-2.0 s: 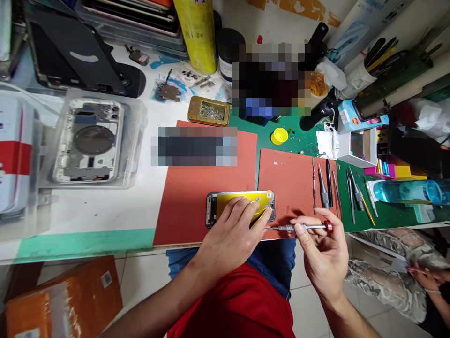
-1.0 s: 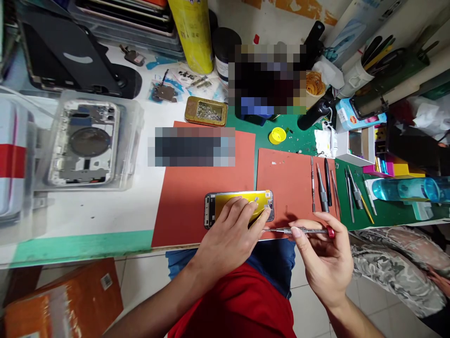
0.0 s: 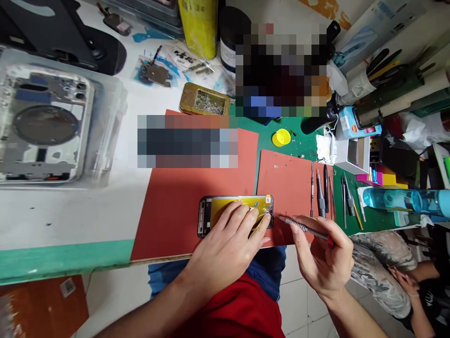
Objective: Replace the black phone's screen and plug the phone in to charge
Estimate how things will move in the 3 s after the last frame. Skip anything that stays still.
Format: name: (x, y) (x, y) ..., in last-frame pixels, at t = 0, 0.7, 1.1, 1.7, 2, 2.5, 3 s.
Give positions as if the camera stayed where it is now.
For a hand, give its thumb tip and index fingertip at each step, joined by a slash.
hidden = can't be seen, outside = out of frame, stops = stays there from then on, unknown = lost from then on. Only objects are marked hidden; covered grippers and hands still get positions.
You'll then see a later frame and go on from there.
silver screwdriver with red cap: (305, 228) (295, 228) (288, 224) stops
left hand: (253, 234)/(269, 214) (265, 236)/(268, 214) (257, 235)/(267, 214) stops
right hand: (291, 230)/(321, 218) (287, 229)/(286, 217) (286, 229)/(284, 225) (288, 226)/(287, 225) (286, 225)/(285, 224) (285, 222)/(286, 226) (285, 221)/(286, 227)

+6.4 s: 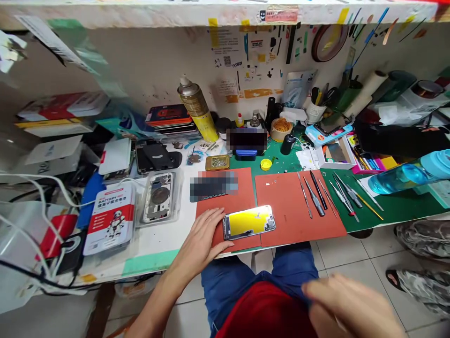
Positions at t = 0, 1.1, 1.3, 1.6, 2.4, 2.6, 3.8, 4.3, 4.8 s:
yellow-backed phone screen: (249, 223) (253, 221) (239, 227) (144, 241) (170, 259) (199, 228) (222, 203) stops
black phone screen with metal backplate: (214, 186) (214, 186) (214, 186) (214, 186) (212, 189) (239, 202) (244, 262) (247, 271) (247, 272)
long silver tweezers: (329, 197) (329, 197) (329, 197) (329, 197) (329, 197) (329, 197) (329, 197) (328, 190) (348, 285)
left hand: (231, 241)/(228, 213) (222, 227)/(220, 207) (211, 228)/(225, 223) (115, 258)/(123, 245) (144, 281)/(148, 260) (182, 237)/(185, 224) (212, 235)/(231, 217) (217, 242)/(232, 222) (208, 246)/(229, 221)

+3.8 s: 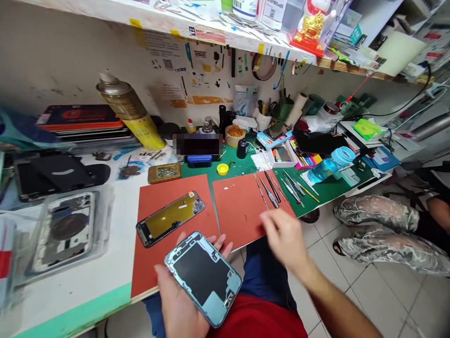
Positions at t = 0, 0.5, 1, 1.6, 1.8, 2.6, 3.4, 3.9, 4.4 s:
black phone screen with metal backplate: (203, 278) (207, 286) (205, 287) (198, 287) (199, 287) (199, 288) (202, 290) (221, 314) (217, 313)
long silver tweezers: (278, 187) (280, 188) (293, 260) (269, 319) (266, 314) (267, 312) (280, 307) (276, 265) (282, 262)
left hand: (158, 258)/(185, 233) (165, 265)/(187, 237) (152, 272)/(181, 237) (142, 274)/(175, 237) (144, 271)/(176, 236) (146, 267)/(190, 237) (153, 264)/(198, 239) (187, 266)/(210, 247) (178, 268)/(203, 245)
right hand: (266, 215)/(259, 221) (283, 192)/(284, 196) (282, 263)/(281, 258) (260, 301)/(256, 307) (259, 302)/(255, 307) (260, 300)/(254, 306) (272, 299)/(266, 298) (273, 268)/(273, 260) (281, 260)/(279, 255)

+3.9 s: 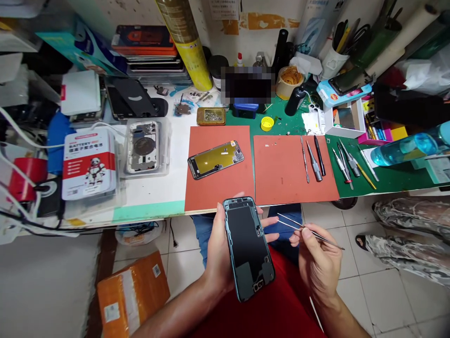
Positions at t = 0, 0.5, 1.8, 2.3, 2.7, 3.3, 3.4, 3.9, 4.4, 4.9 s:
black phone screen with metal backplate: (248, 248) (245, 246) (241, 258) (242, 258) (243, 259) (242, 256) (239, 253) (231, 230) (225, 219) (208, 201)
long silver tweezers: (311, 232) (316, 231) (275, 264) (275, 263) (276, 261) (299, 242) (308, 216) (302, 149) (298, 168) (291, 176)
left hand: (225, 202)/(244, 194) (218, 201)/(238, 190) (215, 212)/(239, 200) (215, 212)/(241, 201) (215, 211)/(240, 200) (217, 207)/(234, 195) (215, 206)/(230, 195) (211, 192)/(229, 187) (187, 187)/(212, 172) (155, 184)/(189, 159)
right hand: (304, 232)/(305, 226) (314, 229)/(312, 224) (272, 260)/(266, 253) (270, 260)/(265, 251) (270, 260)/(271, 251) (293, 242)/(293, 236) (299, 218)/(297, 209) (299, 150)/(292, 146) (300, 173)/(296, 164) (305, 189)/(297, 179)

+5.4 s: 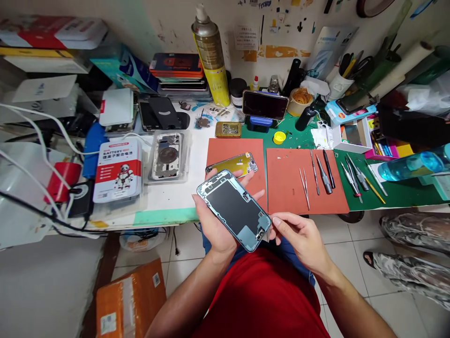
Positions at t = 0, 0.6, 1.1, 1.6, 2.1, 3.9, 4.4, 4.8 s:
black phone screen with metal backplate: (234, 209) (234, 210) (240, 210) (245, 211) (244, 211) (237, 202) (237, 200) (237, 196)
left hand: (192, 191)/(219, 169) (192, 189)/(219, 168) (210, 176)/(227, 160) (220, 175)/(236, 161) (215, 176)/(234, 160) (206, 173)/(228, 156) (205, 172)/(229, 153) (203, 168)/(224, 148)
right hand: (274, 219)/(266, 225) (272, 219)/(267, 230) (268, 224)/(263, 233) (269, 226)/(269, 242) (269, 226)/(267, 242) unknown

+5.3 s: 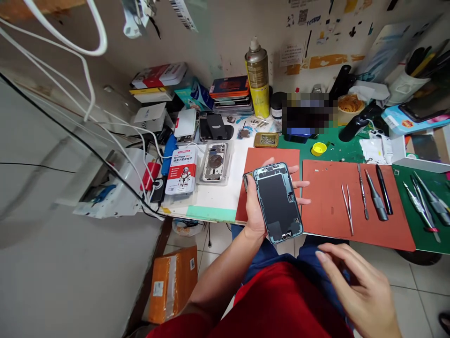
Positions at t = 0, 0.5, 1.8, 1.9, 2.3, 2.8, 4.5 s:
black phone screen with metal backplate: (278, 202) (286, 200) (274, 202) (274, 202) (278, 203) (278, 202) (255, 201)
long silver tweezers: (348, 207) (348, 207) (348, 207) (348, 207) (348, 207) (348, 207) (342, 281)
left hand: (249, 171)/(270, 154) (263, 177)/(288, 163) (246, 174)/(265, 156) (246, 174)/(266, 156) (250, 176)/(269, 157) (245, 173)/(265, 156) (205, 204)/(209, 169)
right hand: (325, 260)/(324, 259) (279, 211)/(292, 226) unknown

